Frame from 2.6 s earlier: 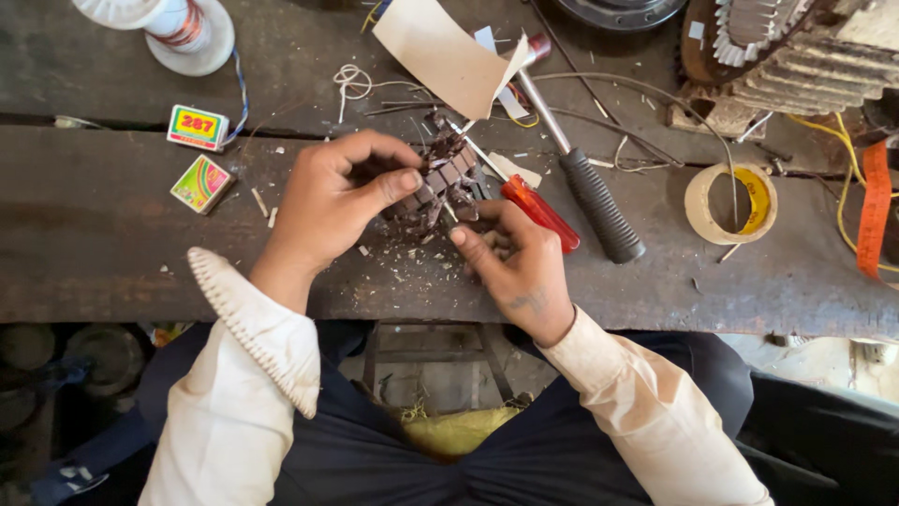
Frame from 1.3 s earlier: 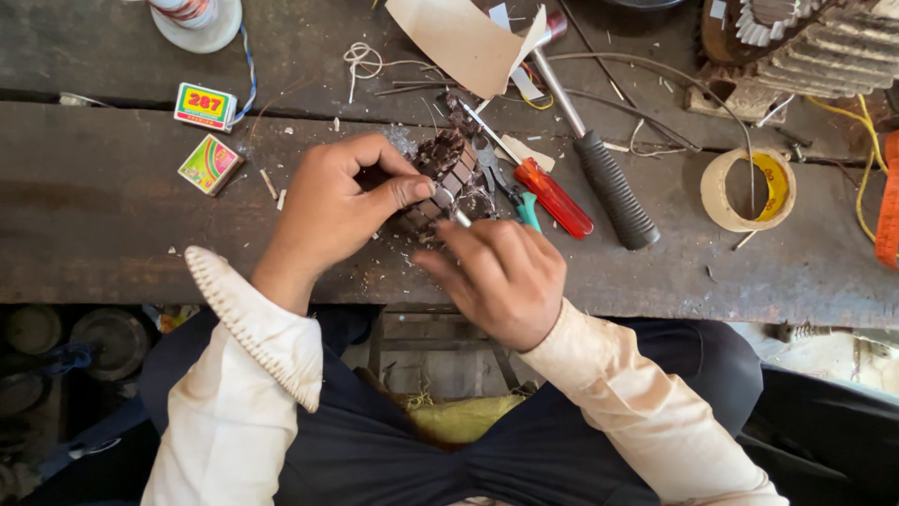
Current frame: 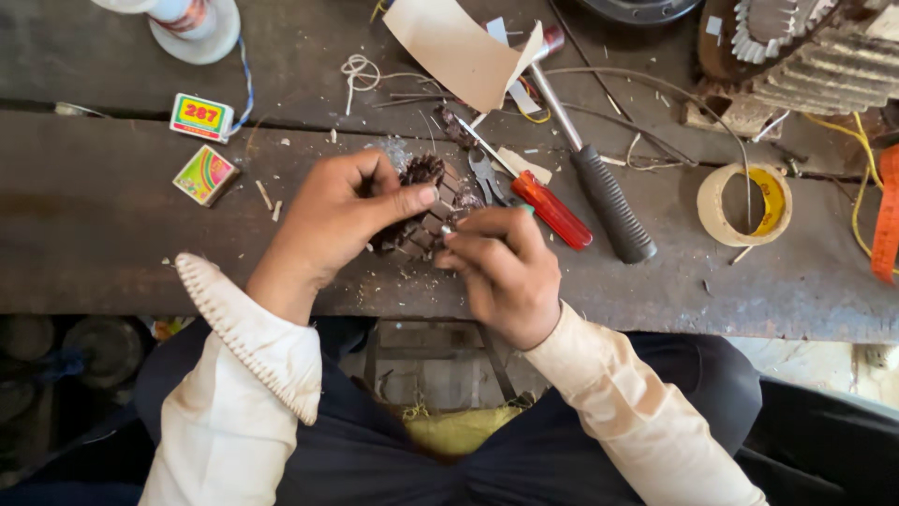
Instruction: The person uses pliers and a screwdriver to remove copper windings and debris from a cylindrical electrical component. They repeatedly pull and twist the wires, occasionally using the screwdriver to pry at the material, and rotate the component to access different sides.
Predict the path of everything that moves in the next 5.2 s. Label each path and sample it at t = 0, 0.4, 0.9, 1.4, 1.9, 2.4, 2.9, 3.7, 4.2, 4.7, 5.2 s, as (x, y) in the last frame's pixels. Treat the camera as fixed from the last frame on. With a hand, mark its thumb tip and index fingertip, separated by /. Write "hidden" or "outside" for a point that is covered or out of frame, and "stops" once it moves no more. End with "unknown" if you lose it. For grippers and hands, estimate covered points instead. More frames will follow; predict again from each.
cylindrical motor stator with copper windings and shaft: (421, 208) (416, 207) (417, 208) (409, 211) (408, 209) (412, 208) (421, 219) (421, 228) (422, 236) (434, 225) (432, 235)
left hand: (429, 195)/(386, 208) (432, 198)/(379, 216) (429, 197)/(380, 216) (414, 193)/(369, 217) (414, 187)/(368, 211) (411, 194)/(368, 209) (427, 138)/(444, 155) (434, 150)/(443, 182) (432, 158)/(442, 188) stops
right hand: (446, 250)/(452, 236) (462, 238)/(468, 229) (458, 246)/(461, 241) (439, 245)/(448, 230) (440, 242)/(444, 229) (431, 256)/(439, 240) (432, 263)/(444, 243) (444, 274)/(452, 262) (450, 277)/(459, 270) (440, 269)/(468, 251) (474, 251)/(478, 245)

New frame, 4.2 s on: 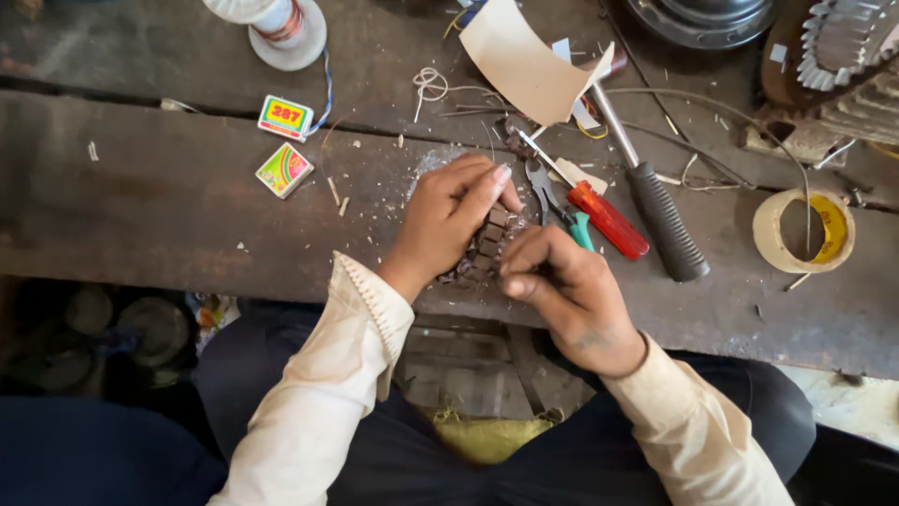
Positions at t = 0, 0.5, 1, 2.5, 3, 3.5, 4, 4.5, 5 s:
cylindrical motor stator with copper windings and shaft: (485, 242) (496, 233) (494, 242) (483, 237) (490, 229) (483, 245) (477, 246) (474, 232) (494, 220)
left hand: (501, 169)/(506, 198) (504, 170)/(509, 198) (507, 170)/(511, 200) (501, 163)/(507, 196) (489, 171)/(519, 199) (513, 181)/(509, 211) (509, 189)/(506, 215) (470, 180)/(497, 195) (496, 254)/(518, 197)
right hand: (509, 283)/(518, 277) (500, 274)/(531, 259) (533, 259)/(540, 254) (543, 256)/(551, 246) (529, 264)/(554, 240) (492, 280)/(508, 265) (498, 280)/(489, 295) (495, 282)/(513, 259) (530, 254)/(522, 249)

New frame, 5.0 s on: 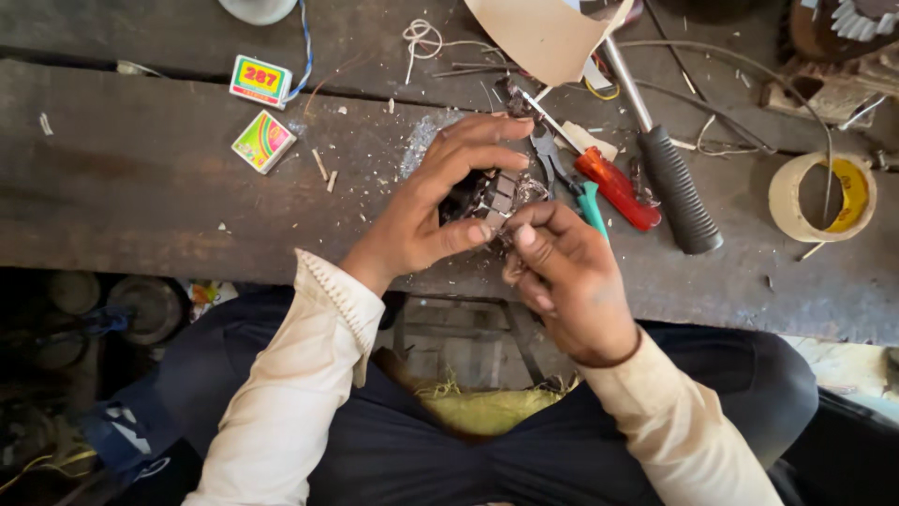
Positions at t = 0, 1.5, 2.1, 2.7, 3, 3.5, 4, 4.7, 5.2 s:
cylindrical motor stator with copper windings and shaft: (487, 197) (488, 192) (483, 204) (484, 191) (481, 188) (484, 187) (498, 185) (481, 150) (471, 144)
green-handled cutting pliers: (566, 183) (566, 183) (566, 183) (566, 183) (566, 183) (566, 183) (563, 206) (775, 175) (626, 188)
left hand: (490, 236)/(514, 171) (474, 209)/(472, 186) (467, 202)/(464, 191) (474, 233)/(469, 178) (483, 240)/(469, 179) (483, 230)/(468, 173) (495, 225)/(483, 164) (460, 182)/(488, 158) (512, 222)/(484, 159)
right hand: (525, 232)/(517, 227) (492, 250)/(510, 230) (485, 254)/(509, 240) (503, 238)/(516, 215) (513, 240)/(515, 220) (507, 243)/(520, 217) (543, 260)/(574, 231) (675, 224)/(687, 210) (652, 238)/(633, 188)

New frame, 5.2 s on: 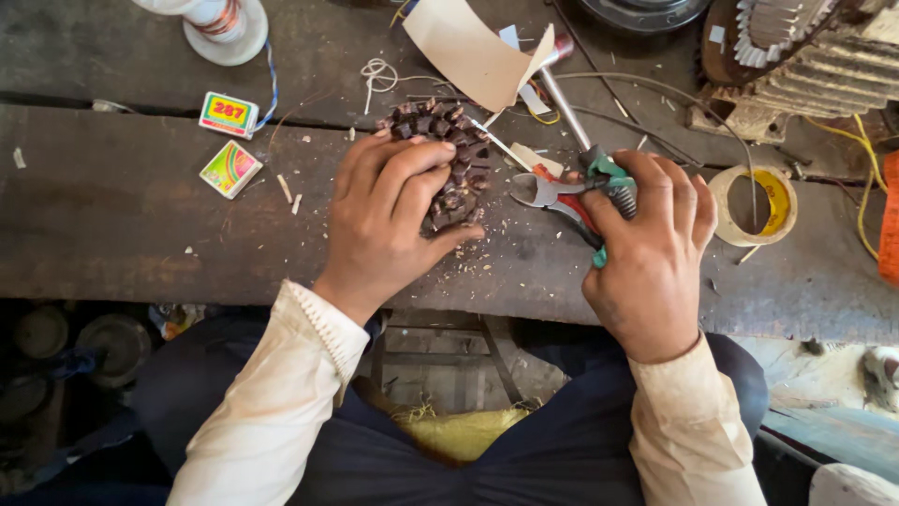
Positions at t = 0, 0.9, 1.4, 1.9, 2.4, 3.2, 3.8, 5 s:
cylindrical motor stator with copper windings and shaft: (433, 162) (453, 175) (451, 183) (446, 174) (433, 171) (435, 186) (428, 156) (469, 131)
green-handled cutting pliers: (576, 197) (551, 233) (548, 241) (551, 223) (544, 214) (539, 246) (552, 235) (557, 220)
left hand: (477, 234)/(443, 175) (483, 247)/(462, 214) (470, 205)/(464, 205) (457, 208)/(455, 204) (482, 240)/(443, 197) (455, 221)/(451, 212) (468, 207)/(429, 167) (463, 183)/(475, 160)
right hand: (609, 245)/(587, 198) (583, 280)/(569, 229) (549, 288)/(552, 250) (579, 282)/(567, 220) (573, 278)/(566, 215) (552, 292)/(550, 251) (546, 268)/(551, 222) (461, 192)/(460, 179)

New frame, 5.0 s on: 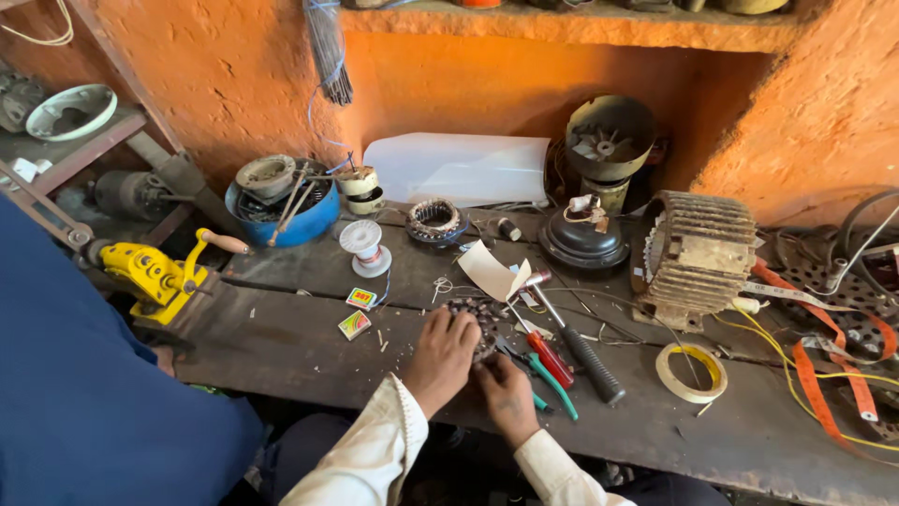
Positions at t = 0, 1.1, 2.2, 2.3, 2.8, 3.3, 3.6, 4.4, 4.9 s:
cylindrical motor stator with copper windings and shaft: (475, 326) (472, 331) (464, 346) (463, 347) (469, 352) (468, 354) (467, 358) (440, 334) (440, 369)
green-handled cutting pliers: (534, 368) (534, 368) (534, 368) (534, 368) (534, 368) (534, 368) (534, 368) (498, 368) (508, 375)
left hand: (467, 346)/(472, 332) (457, 338)/(479, 309) (457, 359)/(464, 324) (457, 360)/(463, 325) (457, 363)/(470, 329) (460, 364)/(471, 334) (464, 364)/(470, 337) (450, 346)/(434, 320) (450, 360)/(438, 339)
right hand: (476, 369)/(477, 363) (482, 354)/(486, 343) (470, 364)/(486, 365) (465, 365)/(486, 371) (476, 371)/(489, 379) (481, 378)/(495, 386) (473, 391)/(483, 400) (498, 372)/(509, 358) (509, 386)/(519, 379)

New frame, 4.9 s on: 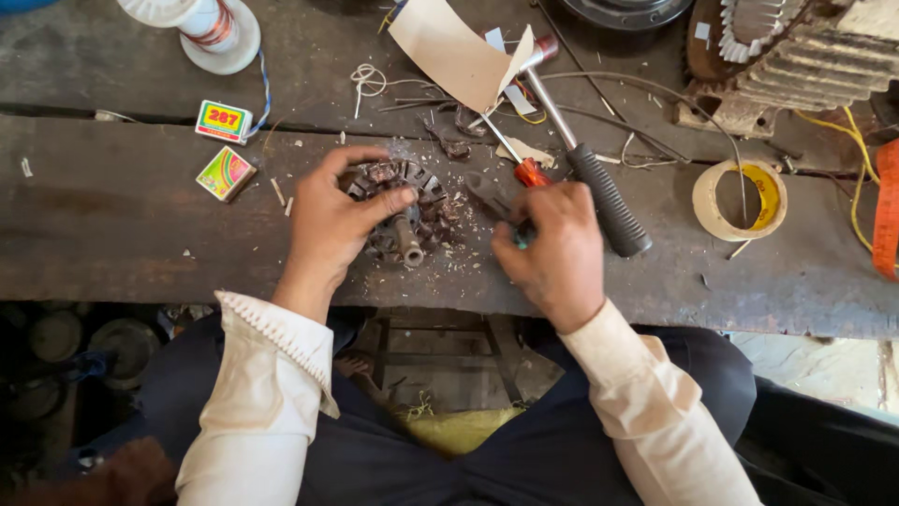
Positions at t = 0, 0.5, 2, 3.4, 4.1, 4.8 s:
cylindrical motor stator with copper windings and shaft: (398, 208) (396, 200) (406, 202) (437, 172) (461, 178) (391, 168)
green-handled cutting pliers: (508, 218) (611, 188) (498, 209) (504, 268) (514, 229) (534, 211)
left hand: (412, 194)/(387, 156) (371, 197)/(382, 137) (405, 188)/(399, 134) (470, 166)/(436, 117) (516, 188)/(425, 142) (296, 171)/(362, 115)
right hand: (506, 228)/(523, 219) (614, 199)/(599, 185) (512, 245)/(498, 218) (493, 296)/(456, 290) (512, 266)/(493, 241) (519, 245)/(529, 230)

